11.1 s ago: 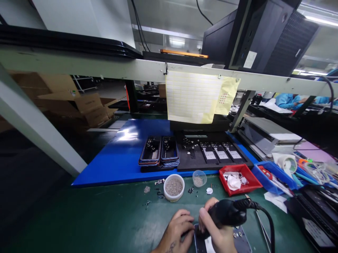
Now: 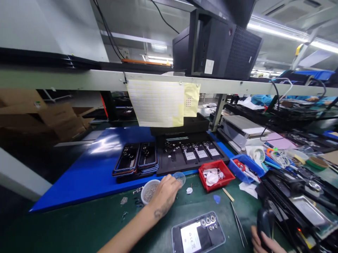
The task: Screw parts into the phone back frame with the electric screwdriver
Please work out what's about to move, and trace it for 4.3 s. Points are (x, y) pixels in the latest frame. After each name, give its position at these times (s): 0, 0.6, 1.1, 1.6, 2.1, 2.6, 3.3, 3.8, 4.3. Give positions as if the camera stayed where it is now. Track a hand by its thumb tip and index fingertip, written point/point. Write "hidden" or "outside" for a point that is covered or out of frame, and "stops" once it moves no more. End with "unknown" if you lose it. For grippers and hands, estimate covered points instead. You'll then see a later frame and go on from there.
black electric screwdriver: hidden hidden (247, 233) (235, 223) (233, 229) (231, 227) (242, 228) (262, 231) (251, 200)
phone back frame with camera rings: (198, 235) (201, 234) (190, 241) (188, 241) (188, 242) (188, 242) (188, 242) (186, 241) (190, 238)
left hand: (178, 186)/(178, 192) (192, 237)/(196, 211) (185, 245)/(185, 241) (188, 245)/(191, 237) (187, 245)/(191, 237) (188, 245)/(191, 236) (186, 246)/(190, 238) (211, 251)/(205, 248) (185, 197)/(185, 202)

